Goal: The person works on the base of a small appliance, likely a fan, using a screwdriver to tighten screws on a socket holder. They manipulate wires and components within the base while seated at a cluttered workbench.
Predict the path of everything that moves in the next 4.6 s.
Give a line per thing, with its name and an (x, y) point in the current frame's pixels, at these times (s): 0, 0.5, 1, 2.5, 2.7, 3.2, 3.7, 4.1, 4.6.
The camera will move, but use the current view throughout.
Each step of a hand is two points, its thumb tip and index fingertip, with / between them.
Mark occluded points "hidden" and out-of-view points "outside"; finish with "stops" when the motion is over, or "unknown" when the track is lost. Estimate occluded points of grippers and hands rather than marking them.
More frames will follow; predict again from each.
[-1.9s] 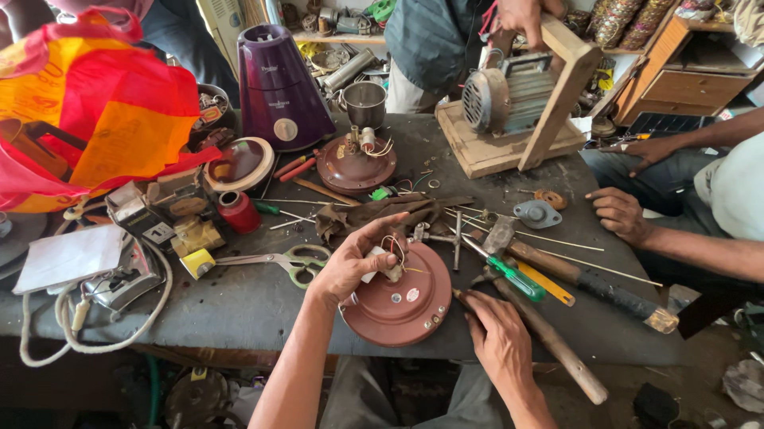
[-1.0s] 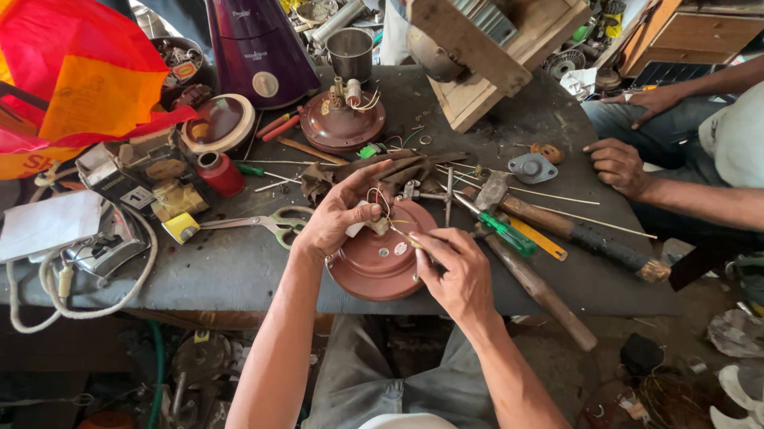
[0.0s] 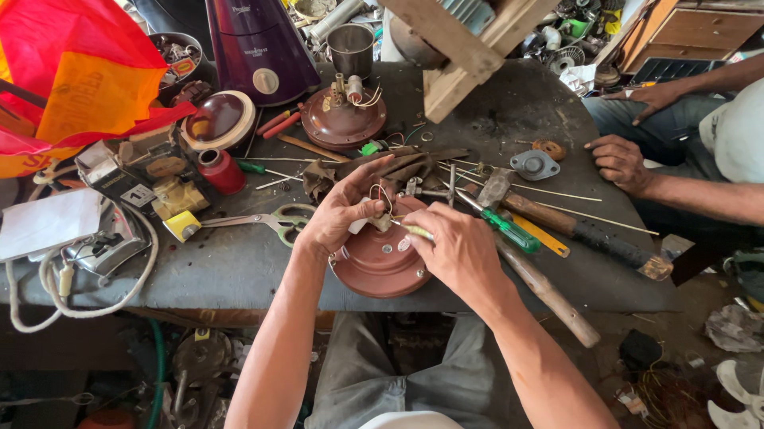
small tester screwdriver with red cap: (420, 232) (406, 226) (406, 227) (413, 230) (414, 232) (413, 226) hidden hidden hidden

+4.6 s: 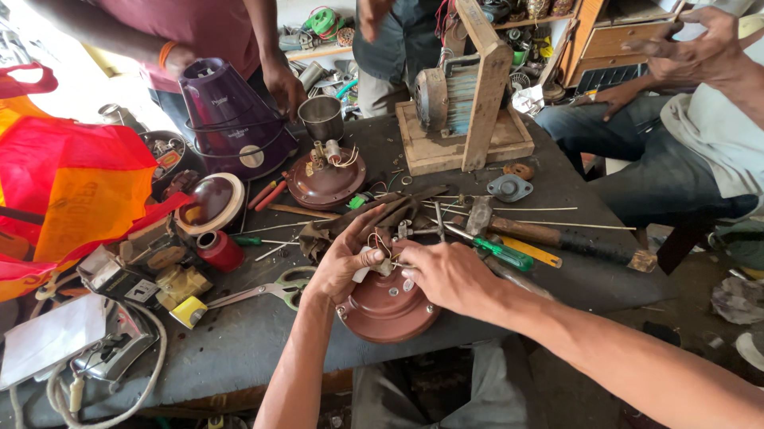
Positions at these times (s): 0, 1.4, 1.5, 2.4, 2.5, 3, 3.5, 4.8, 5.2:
small tester screwdriver with red cap: hidden hidden (416, 268) (405, 265) (409, 266) (407, 267) (404, 269) (477, 292) (471, 272)
left hand: (383, 255)/(383, 205) (384, 255)/(385, 205) (383, 253)/(383, 204) (383, 257)/(382, 204) (385, 257)/(384, 205) (385, 258)/(384, 206) (382, 258)/(380, 207) (391, 251)/(397, 213) (371, 244)/(365, 214)
right hand: (408, 275)/(408, 262) (401, 261)/(394, 253) (407, 254)/(394, 255) (413, 274)/(403, 258) (408, 274)/(405, 258) (408, 272)/(398, 245) (403, 270)/(401, 260) (473, 296)/(471, 276) (478, 294)/(468, 270)

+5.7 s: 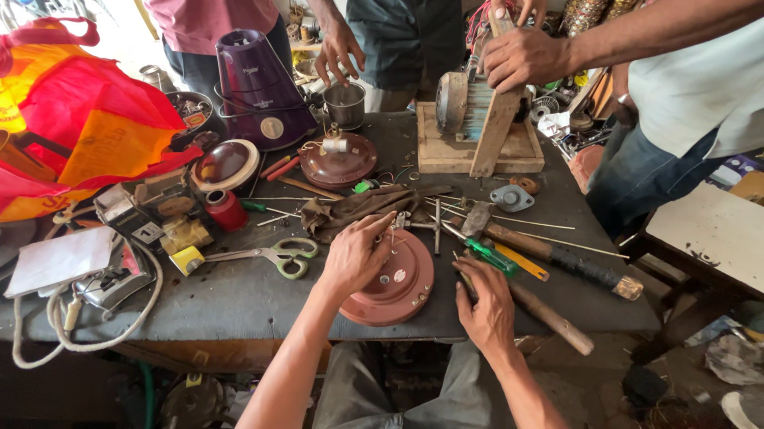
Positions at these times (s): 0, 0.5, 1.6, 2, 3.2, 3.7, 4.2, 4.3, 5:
small tester screwdriver with red cap: (466, 280) hidden (437, 262) hidden hidden hidden hidden hidden hidden
left hand: (391, 236)/(393, 211) (390, 238)/(401, 206) (397, 261)/(395, 214) (393, 261)/(390, 212) (402, 254)/(400, 205) stops
right hand: (460, 284)/(458, 262) (412, 251)/(411, 231) (425, 265)/(421, 252) (416, 262)/(407, 251) (419, 240)/(417, 234) (423, 254)/(416, 235) (417, 248)/(417, 244) (418, 243)/(415, 249) (415, 250)/(416, 242)

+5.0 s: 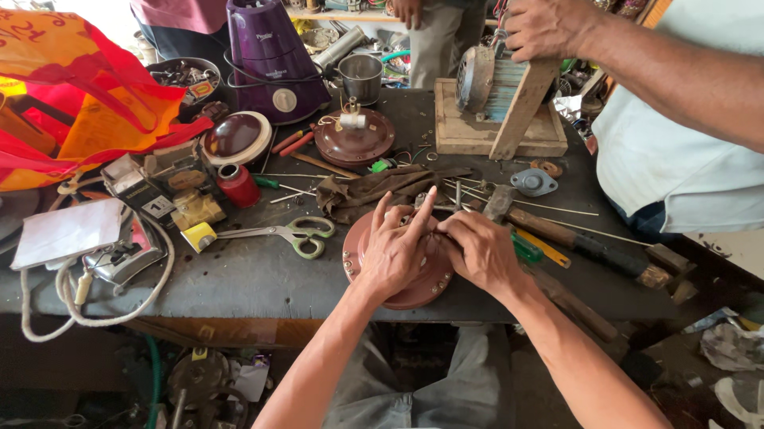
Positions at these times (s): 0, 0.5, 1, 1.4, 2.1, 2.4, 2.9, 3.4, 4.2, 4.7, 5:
left hand: (428, 239)/(431, 189) (430, 243)/(439, 192) (428, 243)/(432, 189) (429, 242)/(435, 190) (430, 241)/(433, 191) (428, 243)/(434, 190) (425, 244)/(434, 192) (430, 243)/(434, 192) (425, 245)/(433, 190) (426, 246)/(431, 192) (403, 251)/(390, 199)
right hand: (439, 238)/(441, 230) (444, 235)/(440, 242) (448, 234)/(447, 236) (440, 239)/(442, 229) (443, 245)/(444, 229) (438, 236)/(434, 242) (450, 243)/(450, 228) (435, 244)/(436, 245) (447, 229)/(446, 240) (443, 240)/(442, 230) (430, 252)/(432, 238)

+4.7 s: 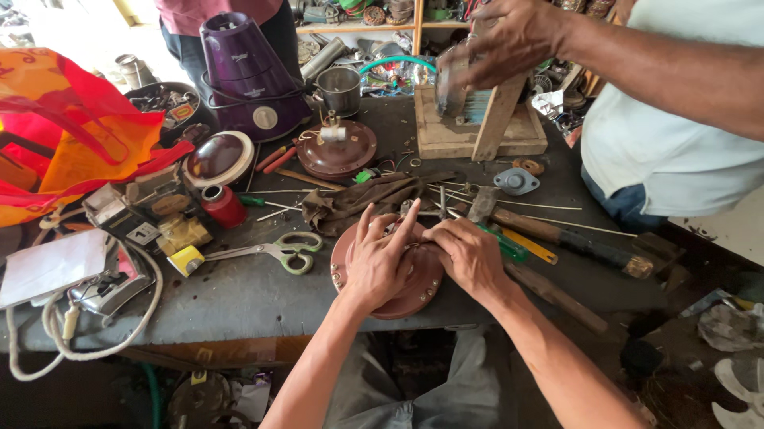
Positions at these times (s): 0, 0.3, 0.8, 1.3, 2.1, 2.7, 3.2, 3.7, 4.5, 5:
left hand: (413, 252)/(413, 199) (390, 260)/(372, 210) (394, 268)/(366, 209) (386, 263)/(369, 206) (402, 244)/(380, 191) (399, 243)/(378, 183) (401, 242)/(371, 184) (403, 247)/(372, 187) (396, 244)/(385, 191) (395, 231)/(394, 193)
right hand: (430, 245)/(428, 235) (418, 258)/(419, 244) (406, 260)/(401, 252) (411, 259)/(408, 249) (418, 234)/(421, 225) (410, 227)/(409, 220) (409, 235)/(402, 229) (406, 241)/(405, 232) (410, 247)/(412, 237) (410, 259)/(405, 254)

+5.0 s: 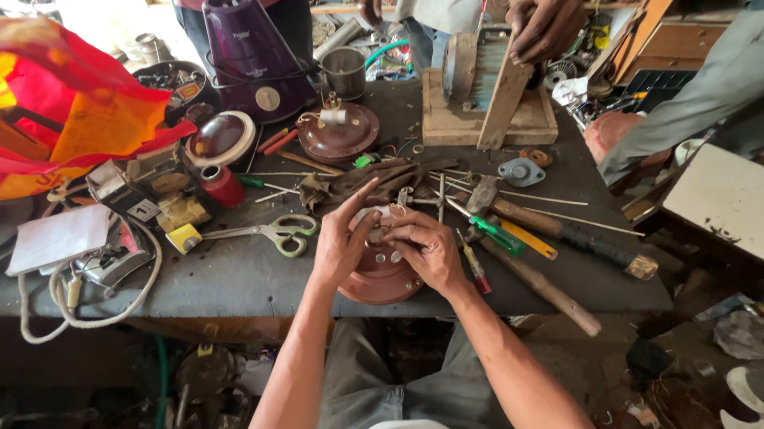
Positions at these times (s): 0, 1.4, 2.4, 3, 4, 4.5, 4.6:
small tester screwdriver with red cap: (474, 265) (474, 265) (474, 265) hidden (411, 260) (408, 254) (411, 252)
left hand: (377, 213)/(377, 174) (377, 211)/(358, 163) (378, 211)/(355, 163) (381, 211)/(358, 165) (380, 209)/(349, 179) stops
right hand: (393, 242)/(386, 236) (390, 236)/(390, 210) (392, 232)/(395, 213) (428, 220)/(431, 202) (410, 264)/(407, 244) (409, 262)/(401, 244) (405, 261)/(400, 244)

